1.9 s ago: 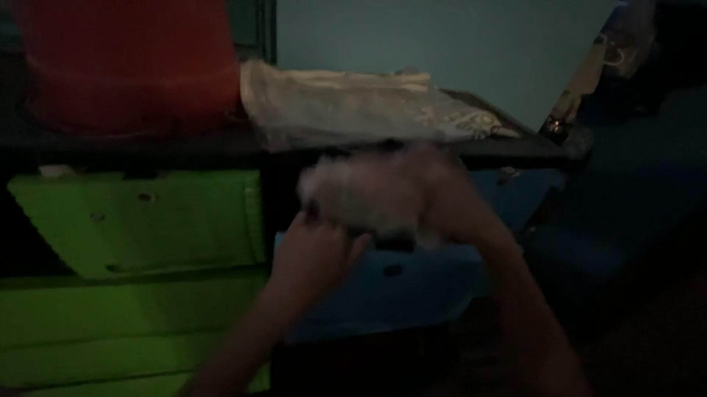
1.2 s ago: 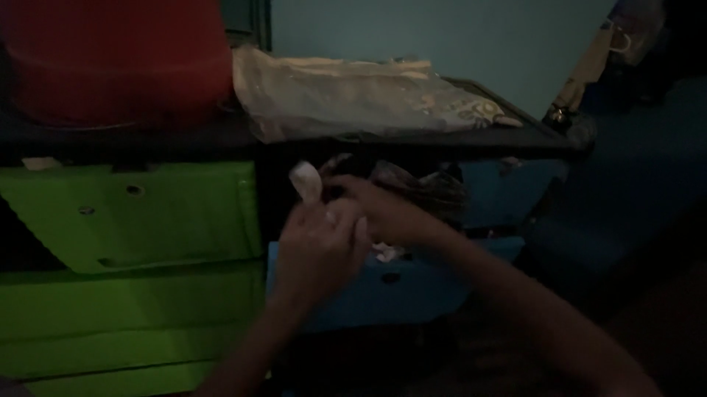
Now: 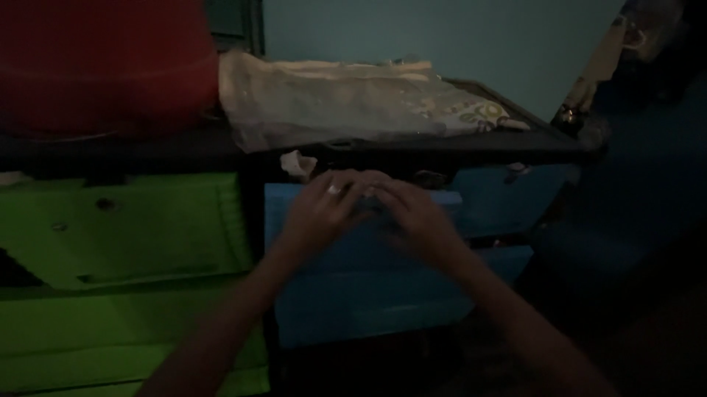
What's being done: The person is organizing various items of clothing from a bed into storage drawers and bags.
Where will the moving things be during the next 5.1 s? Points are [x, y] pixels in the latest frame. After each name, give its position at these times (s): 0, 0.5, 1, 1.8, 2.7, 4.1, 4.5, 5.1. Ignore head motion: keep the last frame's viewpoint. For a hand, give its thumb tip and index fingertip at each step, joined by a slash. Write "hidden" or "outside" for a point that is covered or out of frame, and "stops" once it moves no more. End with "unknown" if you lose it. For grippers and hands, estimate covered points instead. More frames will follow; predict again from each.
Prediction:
pale pink cloth: [300, 165] [294, 174] [291, 179] hidden hidden hidden hidden hidden
blue plastic drawer: [362, 229] [353, 227] [353, 231] [337, 220] hidden hidden hidden hidden
left hand: [369, 214]/[366, 177] [364, 202]/[349, 177] [361, 205]/[347, 197] [303, 251]/[295, 238] outside unknown
right hand: [381, 229]/[378, 184] [365, 219]/[363, 185] [378, 197]/[373, 189] [308, 248]/[311, 236] outside unknown

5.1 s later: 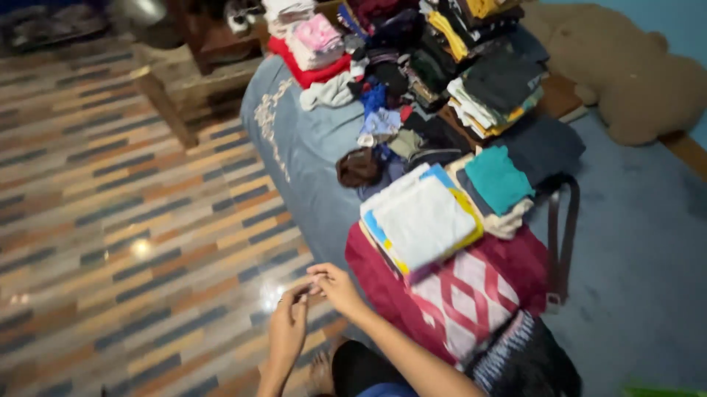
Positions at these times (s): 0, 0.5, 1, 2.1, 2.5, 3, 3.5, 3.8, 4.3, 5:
slate blue bra: [381, 176] [381, 176] [381, 176] [381, 176] [381, 176] [381, 176] [381, 176] [381, 176] [377, 176] [417, 97]
olive green garment: [407, 143] [407, 143] [407, 143] [391, 133] [425, 129] [398, 98] stops
dark brown garment: [358, 167] [358, 167] [358, 167] [358, 167] [358, 167] [358, 167] [372, 114] [392, 97] [376, 64] [376, 64]
royal blue garment: [373, 99] [373, 99] [373, 99] [377, 95] [391, 105] [386, 77] stops
dark navy bra: hidden [429, 163] [429, 163] [429, 163] [427, 145] [426, 120] [432, 114] stops
left hand: [304, 297]/[304, 283] [310, 147]/[313, 148] [355, 135]/[350, 136] [380, 116]/[379, 118] [365, 82]/[364, 92] [384, 97]/[388, 93] [367, 123]/[371, 115] [378, 113]/[381, 106] [386, 156]/[393, 156] [399, 87]/[423, 83]
right hand: [316, 277]/[309, 272] [354, 155]/[356, 149] [349, 137]/[358, 128] [386, 157]/[389, 157] [411, 149]/[419, 162] [387, 131]/[400, 128] [377, 130]/[379, 136] [391, 152]/[393, 155] [366, 185]/[383, 197] [434, 118]/[451, 112]

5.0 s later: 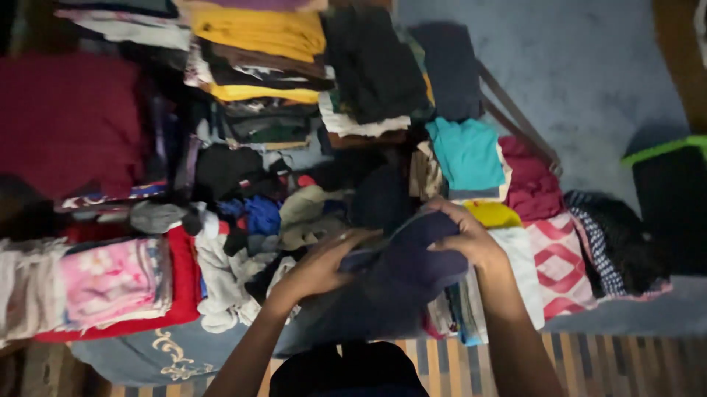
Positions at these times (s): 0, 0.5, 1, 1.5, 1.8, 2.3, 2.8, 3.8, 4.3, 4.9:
slate blue bra: [403, 262] [344, 215] [304, 233] [294, 256] [322, 262] [386, 272] [495, 345] [697, 380] outside outside
left hand: [365, 276]/[378, 236] [336, 225]/[322, 216] [306, 227]/[299, 214] [272, 244]/[264, 232] [301, 241]/[295, 223] [374, 254]/[354, 237] [492, 309]/[487, 289] [700, 368]/[691, 353] outside/[705, 241] outside
right hand: [433, 245]/[426, 208] [361, 242]/[369, 217] [318, 255]/[316, 225] [319, 230]/[320, 219] [347, 228]/[342, 221] [417, 251]/[431, 239] [536, 323]/[536, 295] outside outside outside

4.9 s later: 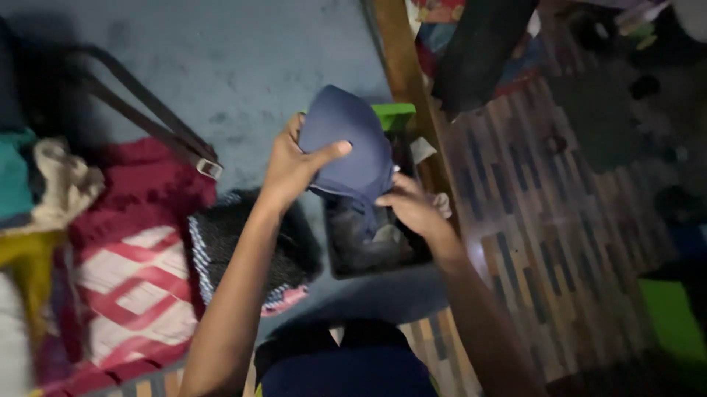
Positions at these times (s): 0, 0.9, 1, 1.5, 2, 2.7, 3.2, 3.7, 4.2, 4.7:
black drawer with green front: [373, 210] [373, 210] [373, 210] [373, 210] [362, 164] [356, 158] [356, 159] [367, 178] [449, 250] outside
slate blue bra: [348, 146] [357, 204] [356, 204] [361, 213] [313, 133] stops
left hand: [347, 145]/[330, 123] [355, 230]/[351, 230] [354, 222]/[348, 223] [368, 223]/[354, 193] [322, 217]/[314, 197] [325, 118]/[330, 97] [377, 206]/[372, 212] [328, 203]/[320, 195] [387, 232]/[390, 216] [542, 298]/[541, 288]
right hand: [379, 200]/[369, 182] [375, 191]/[382, 179] [374, 205]/[377, 185] [378, 223]/[368, 194] [396, 157]/[401, 154] [345, 199]/[341, 204] [383, 125]/[387, 116] [408, 187]/[416, 183] [480, 285]/[479, 281] outside

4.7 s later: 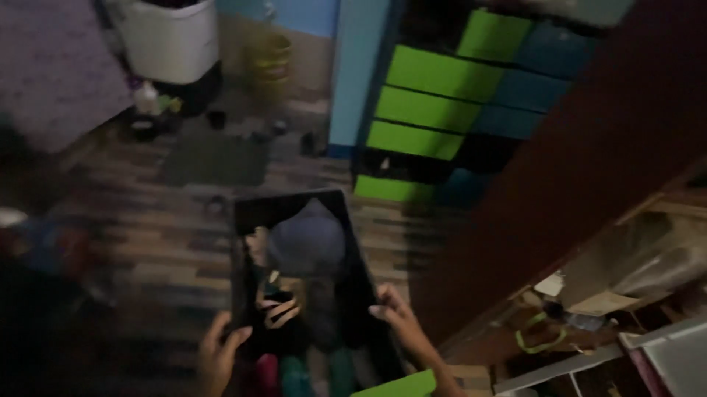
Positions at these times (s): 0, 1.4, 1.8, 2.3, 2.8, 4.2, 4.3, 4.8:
black drawer with green front: [315, 303] [430, 77] [448, 56] [454, 40] [488, 10] outside outside hidden
left hand: [244, 326]/[245, 318] [398, 65]/[388, 69] [417, 47]/[409, 49] [421, 9]/[419, 17] [464, 39]/[455, 25] [462, 53]/[457, 39] [450, 77]/[444, 64] [396, 165]/[386, 161]
right hand: [374, 310]/[377, 300] [469, 83]/[470, 83] [483, 65]/[483, 64] [488, 22]/[480, 31] [497, 37]/[515, 29] [469, 52]/[484, 41] [453, 74]/[460, 61] [391, 155]/[379, 151]

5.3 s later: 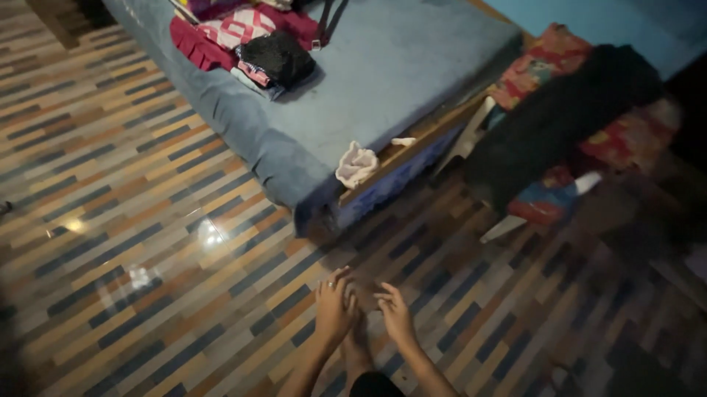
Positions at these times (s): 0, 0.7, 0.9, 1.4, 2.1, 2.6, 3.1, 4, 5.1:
cream washcloth: [356, 165] [356, 165] [395, 161] [418, 122] [376, 108] [371, 170] [376, 153] [357, 165] [300, 126]
left hand: [354, 294]/[352, 275] [350, 182]/[353, 168] [374, 162]/[377, 137] [404, 128]/[407, 127] [359, 117]/[366, 110] [348, 170]/[336, 169] [345, 152]/[347, 153] [332, 186]/[340, 169] [268, 122]/[268, 122]
right hand: [381, 300]/[382, 283] [373, 199]/[368, 194] [399, 170]/[394, 166] [426, 99]/[417, 91] [419, 101]/[413, 101] [401, 170]/[405, 167] [405, 139]/[403, 139] [388, 178]/[387, 166] [330, 106]/[326, 108]

